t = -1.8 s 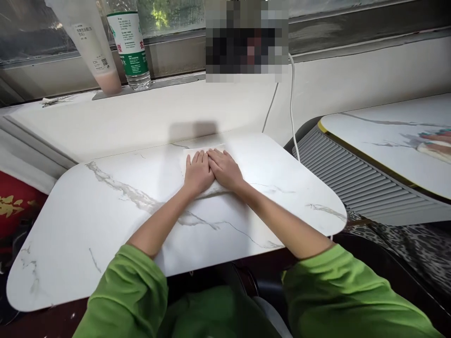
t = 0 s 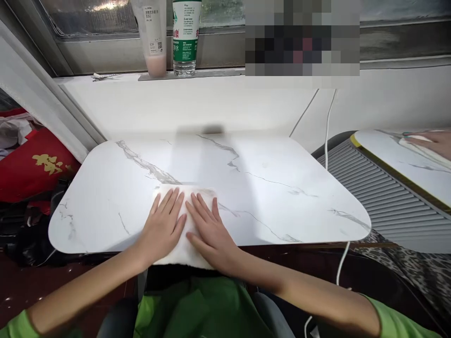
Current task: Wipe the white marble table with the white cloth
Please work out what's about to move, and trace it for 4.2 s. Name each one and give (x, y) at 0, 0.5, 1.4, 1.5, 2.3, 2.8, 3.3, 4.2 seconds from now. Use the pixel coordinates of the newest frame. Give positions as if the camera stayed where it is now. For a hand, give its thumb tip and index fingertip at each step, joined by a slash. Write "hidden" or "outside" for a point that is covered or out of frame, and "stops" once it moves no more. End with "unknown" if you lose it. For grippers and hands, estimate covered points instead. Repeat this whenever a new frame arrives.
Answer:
folded white cloth: (183, 226) (154, 170) (140, 180) (132, 191) (103, 183) (120, 156) (116, 155) (149, 210)
left hand: (185, 212)/(186, 193) (151, 162)/(154, 154) (133, 169)/(137, 161) (125, 181)/(130, 172) (99, 174)/(104, 166) (113, 145)/(118, 142) (114, 149)/(118, 143) (139, 200)/(144, 190)
right hand: (185, 227)/(180, 198) (153, 167)/(152, 155) (136, 176)/(135, 163) (128, 189)/(128, 174) (100, 181)/(100, 168) (114, 151)/(114, 144) (116, 153)/(117, 145) (145, 206)/(138, 195)

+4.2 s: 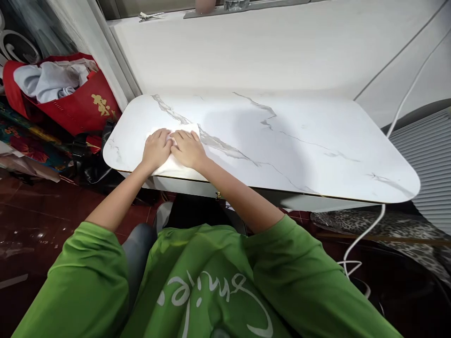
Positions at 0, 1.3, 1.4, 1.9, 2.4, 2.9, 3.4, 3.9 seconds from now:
folded white cloth: (176, 151) (208, 124) (212, 139) (238, 132) (248, 105) (271, 150) (303, 132) (281, 106)
left hand: (169, 140)/(173, 134) (204, 116)/(208, 111) (209, 130)/(214, 122) (238, 121)/(241, 111) (247, 97)/(252, 90) (283, 141)/(281, 127) (311, 121)/(314, 109) (290, 96)/(289, 87)
right hand: (174, 145)/(168, 138) (209, 118)/(203, 113) (215, 133)/(208, 123) (241, 120)/(235, 110) (253, 93)/(245, 92) (285, 140)/(280, 121) (314, 122)/(309, 108) (293, 97)/(284, 86)

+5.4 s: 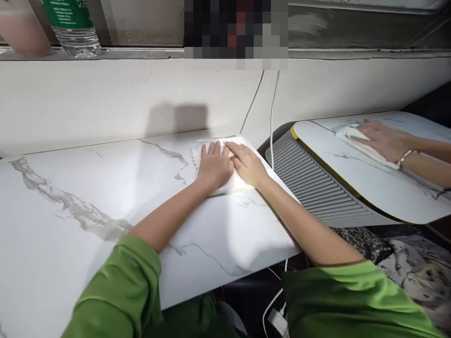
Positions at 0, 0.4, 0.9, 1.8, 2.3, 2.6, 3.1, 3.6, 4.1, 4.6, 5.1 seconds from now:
folded white cloth: (225, 167) (202, 241) (188, 163) (157, 260) (128, 166) (127, 173) (103, 272) (47, 196) outside (149, 163) (227, 189)
left hand: (228, 157)/(226, 146) (212, 234)/(211, 207) (187, 156)/(190, 145) (149, 246)/(159, 220) (120, 157)/(130, 148) (121, 166)/(127, 155) (97, 264)/(110, 232) (37, 192)/(54, 177) outside (143, 159)/(140, 148) (222, 181)/(225, 168)
right hand: (232, 158)/(223, 144) (214, 228)/(203, 203) (188, 153)/(182, 145) (153, 253)/(145, 221) (128, 158)/(124, 146) (129, 167)/(125, 154) (103, 267)/(103, 232) (46, 192)/(46, 173) outside (149, 159)/(139, 149) (225, 186)/(223, 168)

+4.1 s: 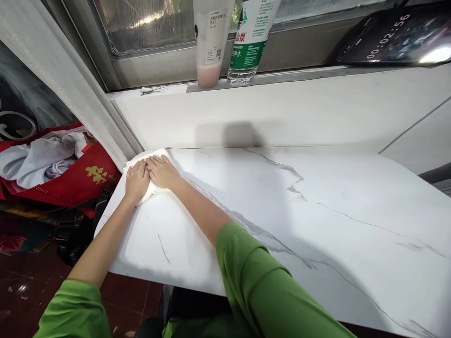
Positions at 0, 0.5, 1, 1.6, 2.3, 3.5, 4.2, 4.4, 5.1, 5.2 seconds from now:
folded white cloth: (149, 176) (259, 166) (386, 215) (129, 227) (426, 304) (360, 225) (288, 175) (279, 165) (289, 270) (272, 255)
left hand: (147, 168)/(150, 160) (259, 160)/(252, 150) (382, 203)/(381, 190) (132, 221)/(135, 205) outside/(425, 260) (377, 223)/(365, 198) (290, 171)/(292, 160) (282, 155)/(284, 147) (286, 261)/(285, 228) (271, 249)/(267, 216)
right hand: (151, 170)/(148, 159) (263, 162)/(250, 151) (390, 210)/(380, 188) (134, 220)/(132, 204) outside/(423, 249) (379, 221)/(364, 194) (295, 169)/(285, 156) (287, 155)/(278, 145) (305, 255)/(284, 217) (286, 243)/(264, 211)

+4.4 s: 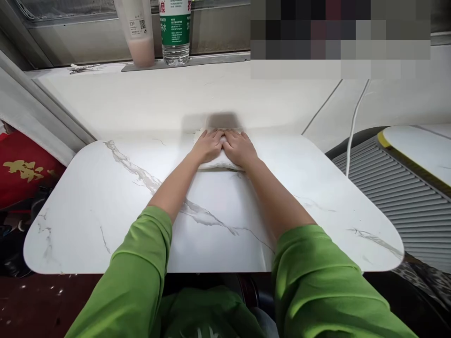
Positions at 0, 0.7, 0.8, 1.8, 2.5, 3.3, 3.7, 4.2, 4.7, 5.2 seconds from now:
folded white cloth: (221, 150) (212, 240) (201, 230) (160, 189) (122, 167) (91, 222) (87, 194) (106, 164) (142, 238) (170, 160)
left hand: (221, 141)/(225, 134) (209, 233)/(212, 205) (199, 224)/(201, 197) (158, 181)/(163, 169) (116, 158)/(124, 153) (84, 211)/(94, 194) (83, 184)/(90, 172) (101, 155)/(108, 148) (138, 225)/(143, 203) (166, 152)/(171, 142)
right hand: (225, 141)/(221, 132) (224, 225)/(212, 196) (211, 217)/(198, 192) (167, 184)/(158, 167) (119, 164)/(119, 149) (85, 233)/(89, 199) (86, 183)/(85, 175) (102, 157)/(105, 148) (141, 231)/(138, 206) (171, 153)/(168, 141)

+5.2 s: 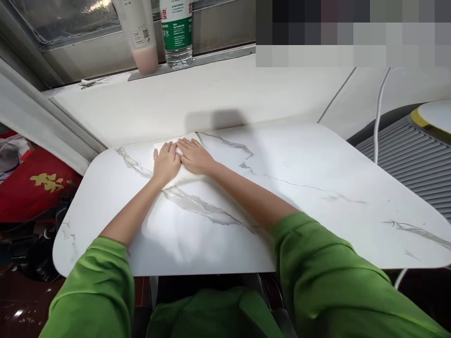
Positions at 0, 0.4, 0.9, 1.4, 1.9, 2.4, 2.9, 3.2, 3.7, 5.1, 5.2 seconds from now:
folded white cloth: (180, 161) (189, 154) (268, 213) (278, 158) (291, 166) (363, 197) (312, 138) (304, 139) (296, 208) (248, 154) (251, 164)
left hand: (176, 154)/(179, 144) (187, 149)/(186, 140) (270, 202)/(264, 181) (281, 147)/(278, 136) (295, 157)/(290, 144) (371, 192)/(354, 166) (313, 129)/(309, 118) (309, 131)/(306, 120) (301, 198)/(298, 177) (253, 141)/(251, 131) (252, 154)/(250, 142)
right hand: (181, 155)/(177, 143) (192, 149)/(185, 139) (276, 207)/(261, 182) (285, 151)/(276, 137) (297, 161)/(288, 145) (370, 197)/(357, 165) (315, 130)/(304, 118) (309, 135)/(301, 120) (304, 203)/(292, 173) (257, 138)/(249, 131) (256, 152)/(250, 143)

